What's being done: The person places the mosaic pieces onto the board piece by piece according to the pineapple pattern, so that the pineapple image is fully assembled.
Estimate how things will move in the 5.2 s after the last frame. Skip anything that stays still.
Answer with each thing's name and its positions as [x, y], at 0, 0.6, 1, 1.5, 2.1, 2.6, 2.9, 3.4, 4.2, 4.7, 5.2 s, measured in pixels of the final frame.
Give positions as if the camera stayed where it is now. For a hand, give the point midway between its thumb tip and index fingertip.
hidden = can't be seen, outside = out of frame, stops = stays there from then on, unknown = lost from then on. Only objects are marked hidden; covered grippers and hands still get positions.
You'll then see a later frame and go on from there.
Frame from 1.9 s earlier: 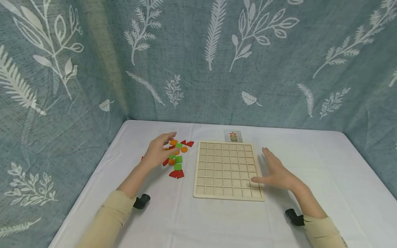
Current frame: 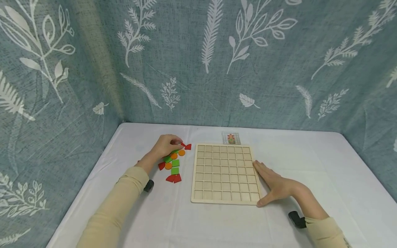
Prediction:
red triangle tile: [182, 145] [200, 146] [218, 155] [224, 156] stops
left hand: [176, 144] [193, 145] [210, 154] [216, 154] [216, 153] [215, 155] [214, 155] [215, 154] [166, 153] [134, 161] [138, 159]

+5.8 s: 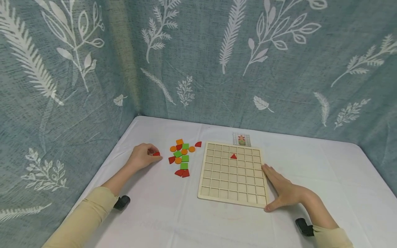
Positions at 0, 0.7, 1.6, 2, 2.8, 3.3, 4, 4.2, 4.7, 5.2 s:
red quarter-circle tile: [156, 154] [163, 153] [223, 160] [226, 160] stops
left hand: [153, 154] [160, 154] [217, 160] [221, 161] [220, 160] [218, 158] [216, 158] [216, 158] [215, 158] [185, 149]

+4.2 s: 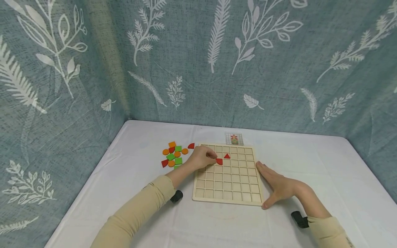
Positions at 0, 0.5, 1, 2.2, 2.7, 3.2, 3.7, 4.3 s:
orange square tile: [172, 145] [172, 145] hidden [173, 144] [174, 143] [172, 143] [189, 145] [217, 157]
left hand: [209, 158] [208, 158] [178, 151] [164, 144] [166, 144] [166, 143] [181, 145] [209, 157]

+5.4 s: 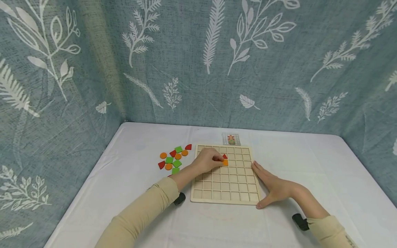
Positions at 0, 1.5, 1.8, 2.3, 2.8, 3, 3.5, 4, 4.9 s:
red quarter-circle tile: [173, 154] [173, 154] [173, 154] [173, 152] [173, 152] [174, 152] [175, 153] [174, 154] [209, 150]
left hand: [216, 162] [168, 151] [164, 151] [167, 153] [167, 153] [168, 153] [167, 153] [167, 154] [201, 151]

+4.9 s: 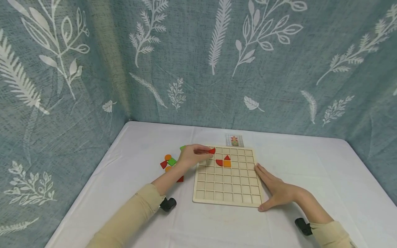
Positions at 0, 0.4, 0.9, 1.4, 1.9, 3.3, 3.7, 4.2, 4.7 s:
red quarter-circle tile: [212, 151] [227, 158] [234, 163] stops
left hand: [204, 152] [219, 158] [225, 162] [225, 161] [226, 162] [174, 158] [164, 161] [157, 162] [161, 166]

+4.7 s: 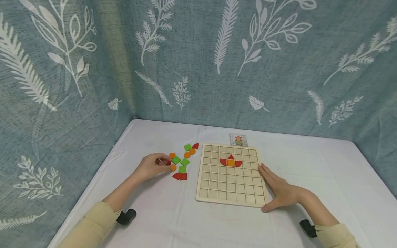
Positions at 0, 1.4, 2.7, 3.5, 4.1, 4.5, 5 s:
red quarter-circle tile: [184, 176] [185, 176] [222, 169] stops
left hand: [165, 164] [181, 176] [217, 169] [215, 168] [193, 161] [174, 154] [165, 163]

